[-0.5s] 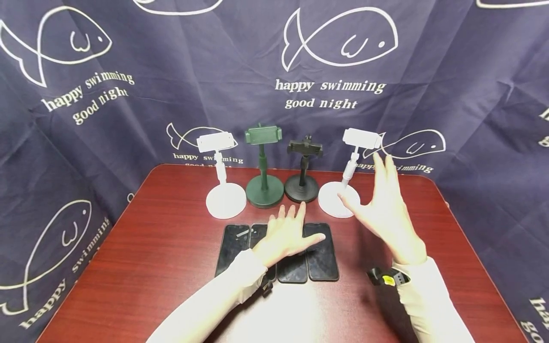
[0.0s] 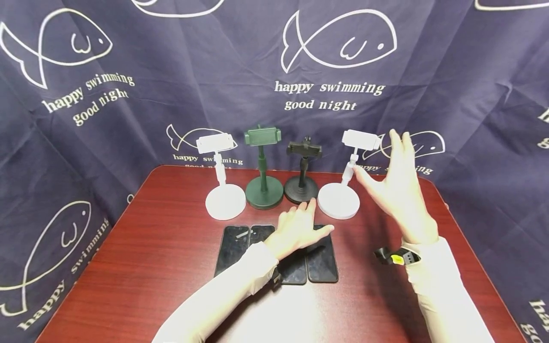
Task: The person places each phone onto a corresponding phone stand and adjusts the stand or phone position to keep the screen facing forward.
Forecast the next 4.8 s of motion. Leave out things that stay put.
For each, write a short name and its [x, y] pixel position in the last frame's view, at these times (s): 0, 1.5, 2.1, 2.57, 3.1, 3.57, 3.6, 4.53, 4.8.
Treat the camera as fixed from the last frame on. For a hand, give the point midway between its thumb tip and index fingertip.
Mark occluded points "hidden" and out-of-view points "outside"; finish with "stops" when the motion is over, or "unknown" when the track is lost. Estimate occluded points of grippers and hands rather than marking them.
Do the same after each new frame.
left hand: [328, 212] [340, 217] [339, 220] [339, 225] [341, 228] [341, 229] [341, 229] [335, 225] [325, 223]
right hand: [380, 150] [382, 135] [380, 140] [381, 144] [383, 148] [385, 148] [385, 148] [385, 159] [373, 179]

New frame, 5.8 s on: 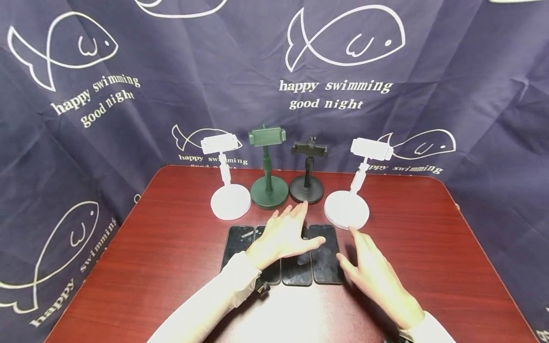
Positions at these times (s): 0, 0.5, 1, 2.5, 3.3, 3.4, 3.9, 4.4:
left hand: [321, 220] [327, 226] [329, 230] [324, 234] [324, 232] [324, 231] [325, 227] [332, 223]
right hand: [351, 240] [353, 255] [351, 267] [340, 280] [340, 279] [340, 277] [341, 275] [345, 276]

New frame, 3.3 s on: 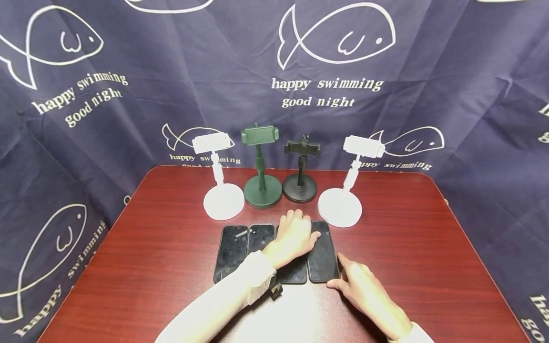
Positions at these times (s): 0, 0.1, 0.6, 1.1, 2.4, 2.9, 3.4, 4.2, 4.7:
black smartphone: [323, 252] [322, 252] [321, 252] [325, 250] [341, 222] [353, 204] [355, 201] [363, 189] [365, 178]
left hand: [318, 230] [318, 228] [318, 224] [325, 220] [333, 209] [341, 211] [341, 204] [349, 193] [351, 184]
right hand: [334, 276] [334, 274] [335, 272] [340, 273] [347, 240] [358, 224] [362, 217] [371, 210] [369, 209]

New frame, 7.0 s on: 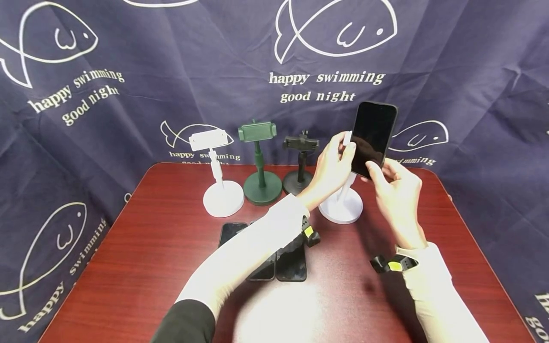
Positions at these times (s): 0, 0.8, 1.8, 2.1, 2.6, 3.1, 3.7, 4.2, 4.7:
right hand: [374, 162] [374, 164] [390, 147] [383, 146] [388, 147] [382, 150] [385, 147] [389, 146] [392, 151]

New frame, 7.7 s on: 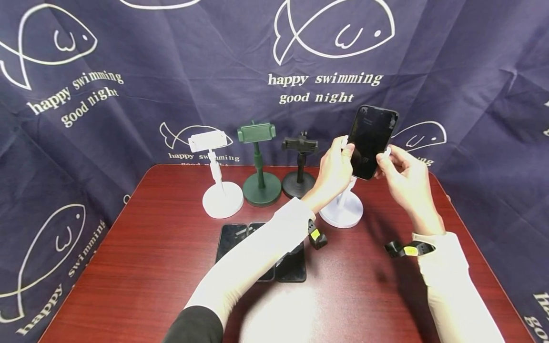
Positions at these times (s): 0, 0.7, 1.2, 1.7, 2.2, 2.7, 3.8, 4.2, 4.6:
left hand: [356, 141] [359, 142] [360, 139] [361, 140] [357, 159] [349, 189] [300, 192] [292, 159] [289, 145]
right hand: [383, 156] [384, 151] [383, 149] [385, 147] [380, 162] [363, 184] [319, 215] [312, 205] [307, 197]

